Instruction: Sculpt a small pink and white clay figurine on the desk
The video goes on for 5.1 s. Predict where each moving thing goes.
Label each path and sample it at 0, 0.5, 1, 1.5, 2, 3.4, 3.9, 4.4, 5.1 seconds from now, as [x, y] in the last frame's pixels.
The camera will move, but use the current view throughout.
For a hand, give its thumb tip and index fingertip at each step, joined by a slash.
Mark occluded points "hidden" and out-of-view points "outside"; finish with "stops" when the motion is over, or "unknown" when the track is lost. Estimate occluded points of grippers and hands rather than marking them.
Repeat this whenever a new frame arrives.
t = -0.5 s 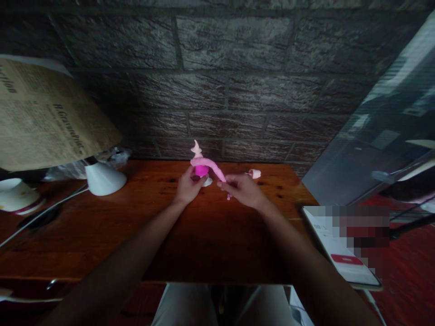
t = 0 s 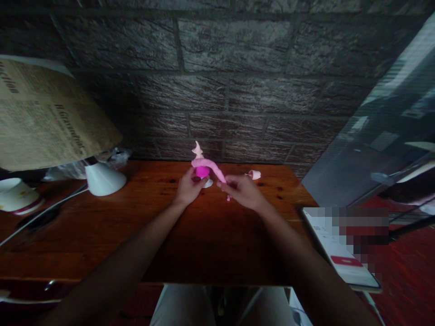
right hand: [218, 184]/[224, 193] [216, 187]/[224, 195] [215, 187]/[223, 195] [216, 188]/[223, 195] [217, 192]/[220, 196] [219, 202]/[219, 202] stops

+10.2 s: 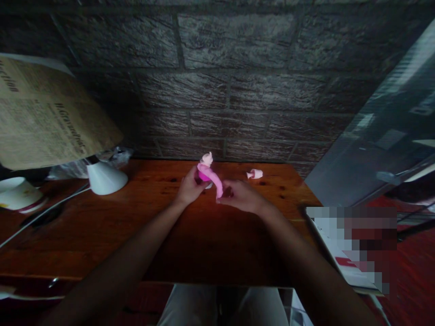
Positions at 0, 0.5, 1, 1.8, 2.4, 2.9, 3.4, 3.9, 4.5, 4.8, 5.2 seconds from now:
left hand: [210, 183]/[207, 171] [211, 184]/[207, 171] [208, 191]/[205, 168] [209, 195]/[207, 176] [211, 188]/[207, 180] stops
right hand: [218, 203]/[219, 198] [222, 209]/[218, 201] [228, 191]/[223, 192] [231, 187]/[228, 189] [225, 195]/[220, 196] [221, 198]/[218, 200] [225, 199]/[220, 203] [227, 200]/[226, 200] [228, 197]/[223, 198] stops

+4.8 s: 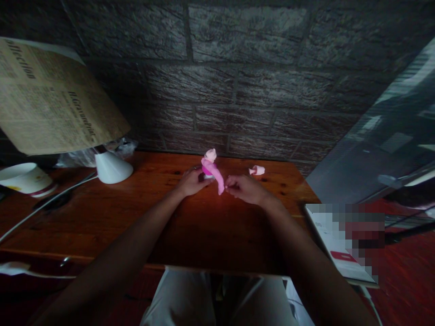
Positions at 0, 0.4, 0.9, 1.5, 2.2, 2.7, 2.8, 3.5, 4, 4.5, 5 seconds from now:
right hand: [228, 190]/[224, 190] [226, 190]/[224, 191] [228, 192]/[225, 194] [226, 192]/[224, 197] [228, 194]/[225, 196] [242, 190]/[244, 193] [241, 190]/[244, 195] [227, 191]/[223, 196] [230, 191]/[227, 195] [228, 193]/[224, 198] [228, 191]/[222, 194]

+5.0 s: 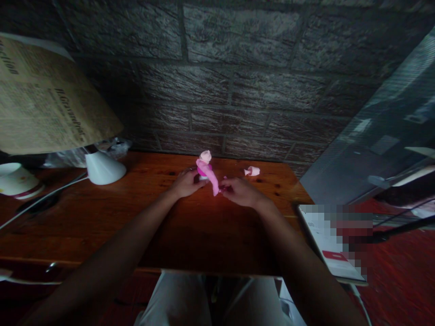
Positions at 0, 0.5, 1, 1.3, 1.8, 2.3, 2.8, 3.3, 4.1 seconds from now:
left hand: [207, 181]/[206, 177] [206, 181]/[206, 177] [206, 183]/[205, 180] [207, 183]/[205, 181] [207, 183]/[207, 179] [208, 183]/[206, 179] [207, 183]/[206, 178] [204, 176]/[192, 178] [203, 183]/[200, 187]

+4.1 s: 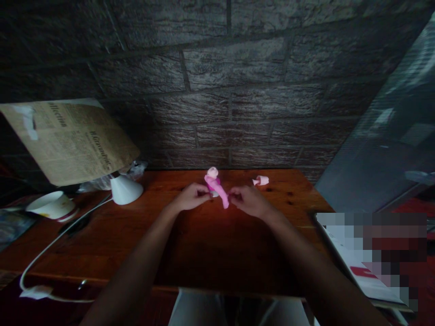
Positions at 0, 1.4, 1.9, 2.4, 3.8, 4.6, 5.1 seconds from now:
small pink clay piece: hidden [229, 193] [243, 179] [243, 180] [226, 203] [225, 208] [223, 207]
left hand: [212, 196]/[210, 201] [217, 193]/[213, 191] [223, 188]/[218, 171] [222, 191]/[222, 176] [185, 165]/[185, 162] [223, 192]/[222, 185] [224, 189]/[221, 190]
right hand: [232, 197]/[227, 200] [232, 195]/[229, 198] [245, 182]/[240, 183] [244, 182]/[240, 183] [229, 205]/[225, 207] [226, 210]/[223, 211] [226, 210]/[223, 211]

